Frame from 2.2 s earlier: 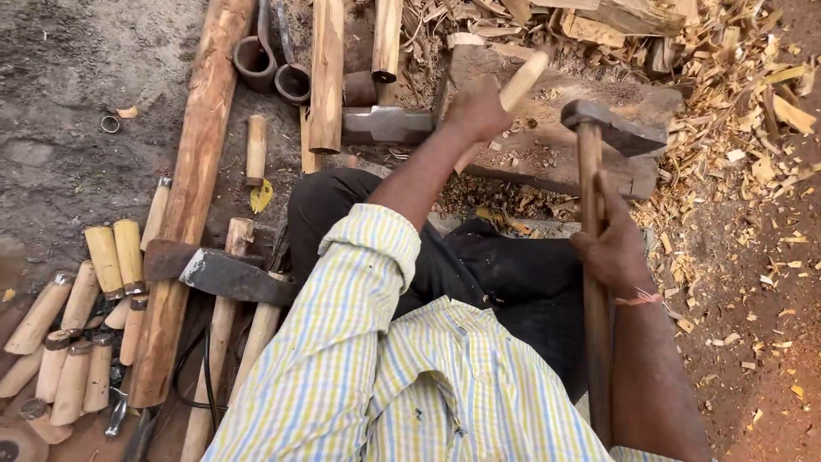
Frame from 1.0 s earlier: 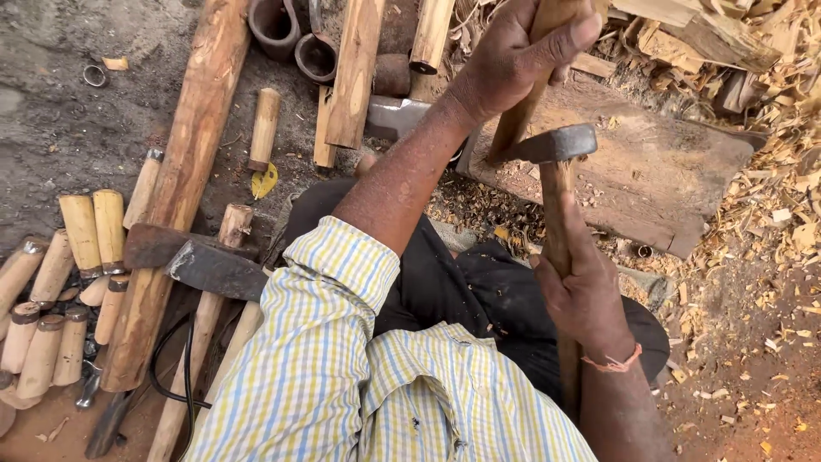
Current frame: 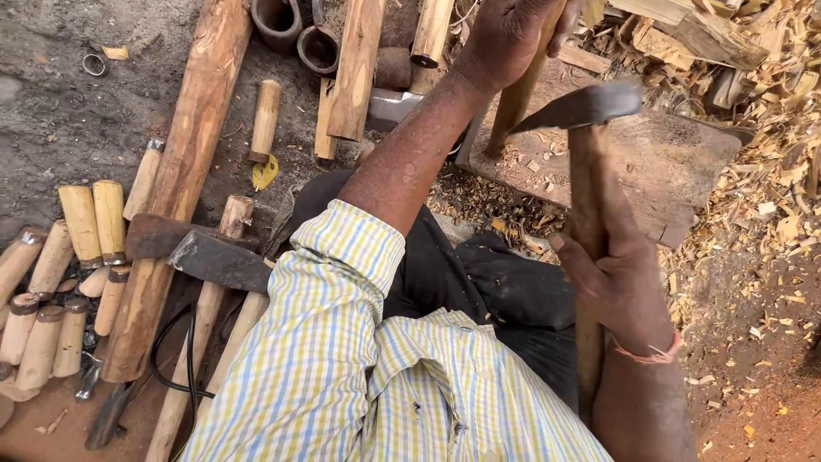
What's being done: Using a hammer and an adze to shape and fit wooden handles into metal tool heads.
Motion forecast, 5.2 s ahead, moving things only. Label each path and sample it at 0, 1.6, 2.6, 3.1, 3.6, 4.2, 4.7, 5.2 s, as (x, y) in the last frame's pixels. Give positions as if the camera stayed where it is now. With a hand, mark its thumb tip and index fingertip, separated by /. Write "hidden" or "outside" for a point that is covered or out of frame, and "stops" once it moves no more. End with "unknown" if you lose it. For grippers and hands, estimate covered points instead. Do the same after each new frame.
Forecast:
adze with wooden handle: (590, 225) (599, 235) (598, 240) (579, 241) (563, 244) (593, 246) (591, 237) (576, 235)
right hand: (561, 242)/(611, 160) (564, 256)/(612, 178) (577, 255)/(639, 184) (567, 253)/(622, 176) (550, 252)/(588, 180) (569, 260)/(611, 184) (564, 254)/(616, 179) (556, 250)/(601, 170)

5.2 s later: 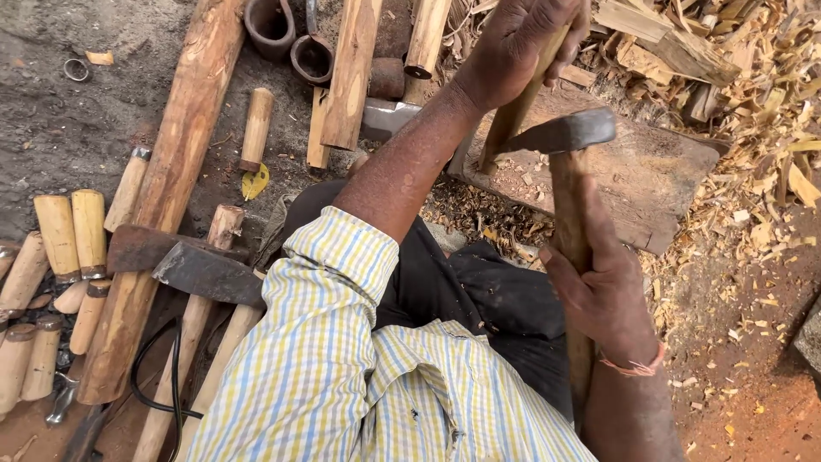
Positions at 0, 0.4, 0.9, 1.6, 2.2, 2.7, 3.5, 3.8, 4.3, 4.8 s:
long wooden handle with dark end: (525, 87) (527, 90) (522, 89) (517, 88) (529, 84) (519, 89) (521, 83) (524, 82) (539, 80) (536, 103)
adze with wooden handle: (573, 241) (554, 249) (546, 246) (609, 249) (567, 269) (664, 260) (690, 246) (557, 253) (562, 239) (557, 233)
left hand: (557, 3)/(575, 29) (564, 9)/(582, 31) (559, 6)/(575, 34) (543, 1)/(562, 28) outside/(587, 6) outside/(572, 27) outside/(571, 23) outside/(569, 23) outside/(577, 16) outside/(574, 30)
right hand: (552, 256)/(602, 179) (539, 255)/(572, 183) (557, 254)/(605, 184) (571, 268)/(630, 197) (543, 270)/(583, 203) (619, 287)/(739, 224) (624, 263)/(736, 184) (543, 252)/(589, 177) (542, 243)/(582, 168) (533, 255)/(570, 186)

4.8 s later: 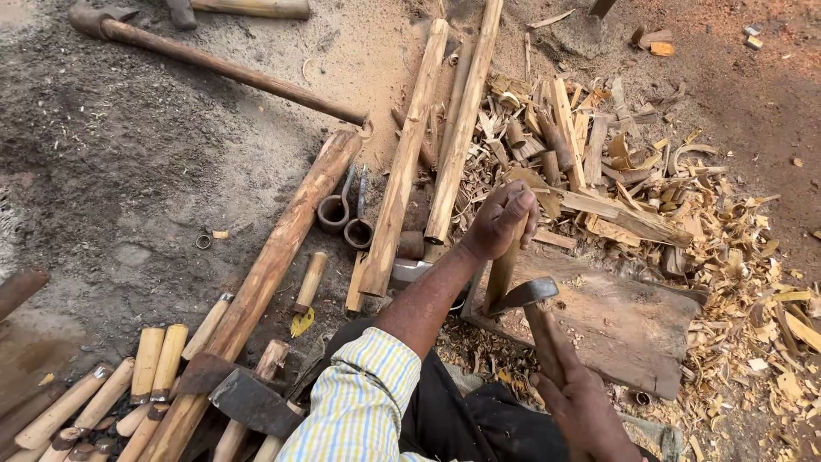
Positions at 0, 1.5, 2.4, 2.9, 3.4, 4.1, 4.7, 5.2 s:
long wooden handle with dark end: (508, 254) (486, 238) (496, 243) (495, 244) (499, 246) (498, 239) (493, 242) (491, 244)
adze with wooden handle: (552, 359) (553, 382) (645, 345) (641, 355) (621, 360) (542, 372) (688, 363) (677, 356)
left hand: (520, 191)/(525, 210) (471, 176)/(502, 196) (512, 192)/(524, 206) (506, 192)/(521, 202) (517, 191)/(530, 198) (506, 187)/(521, 199) (496, 191)/(519, 205) (500, 191)/(517, 203)
right hand: (534, 382)/(554, 317) (536, 390)/(554, 327) (594, 380)/(643, 322) (587, 376)/(639, 312) (582, 381)/(620, 315) (527, 378)/(539, 317) (589, 390)/(633, 319) (599, 383)/(663, 313)

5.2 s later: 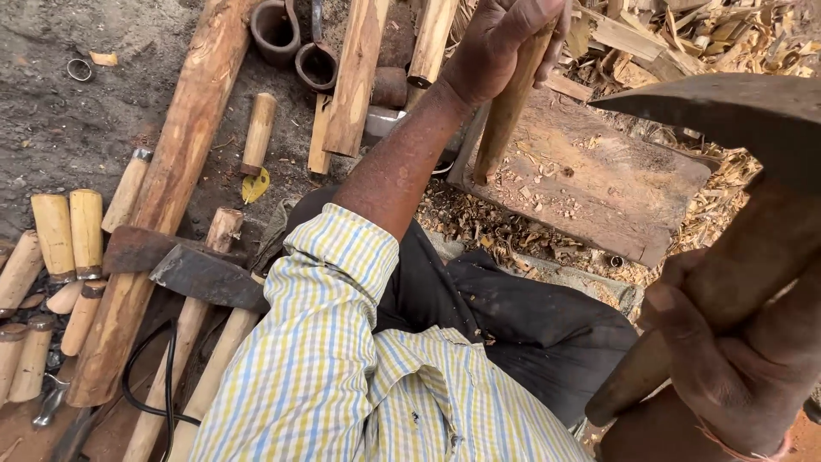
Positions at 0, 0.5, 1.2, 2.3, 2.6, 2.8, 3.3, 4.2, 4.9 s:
adze with wooden handle: (741, 263) (713, 253) (546, 257) (745, 262) (574, 253) (722, 261) (652, 259) (732, 258) (567, 252)
left hand: (547, 5)/(561, 31) (534, 3)/(554, 26) outside/(553, 16) (555, 14)/(568, 29) (556, 8)/(567, 32) (553, 13)/(568, 35) (549, 6)/(564, 32) outside/(563, 33) (562, 13)/(584, 27)
right hand: (622, 281)/(745, 211) (613, 281)/(735, 212) (536, 262)/(557, 197) (630, 271)/(759, 206) (551, 258)/(591, 182) (639, 282)/(786, 209) (593, 274)/(691, 197) (648, 280)/(793, 191) (587, 259)/(657, 184)

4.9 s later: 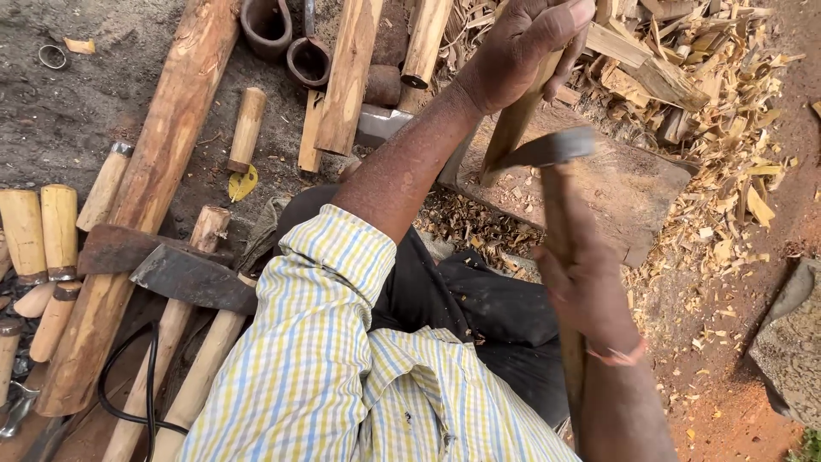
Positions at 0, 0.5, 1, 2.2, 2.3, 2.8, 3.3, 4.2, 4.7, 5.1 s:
long wooden handle with dark end: (526, 95) (529, 93) (527, 97) (517, 106) (524, 100) (510, 87) (534, 90) (536, 95) (533, 96) (518, 101)
adze with wooden handle: (564, 254) (562, 256) (570, 262) (557, 276) (560, 272) (571, 280) (556, 259) (583, 254) (577, 253) (606, 255)
left hand: (573, 17)/(589, 32) (579, 20)/(583, 42) (568, 19)/(571, 53) (569, 12)/(546, 28) (569, 14)/(545, 29) (552, 4)/(537, 16) (575, 13)/(589, 23) (591, 29)/(587, 28) (589, 37)/(584, 38) (567, 29)/(560, 55)
right hand: (583, 262)/(656, 191) (564, 259)/(614, 191) (557, 264)/(612, 196) (539, 267)/(580, 212) (536, 265)/(581, 210) (549, 265)/(605, 213) (535, 264)/(573, 195) (568, 259)/(622, 189) (560, 260)/(608, 188) (568, 256)/(625, 186)

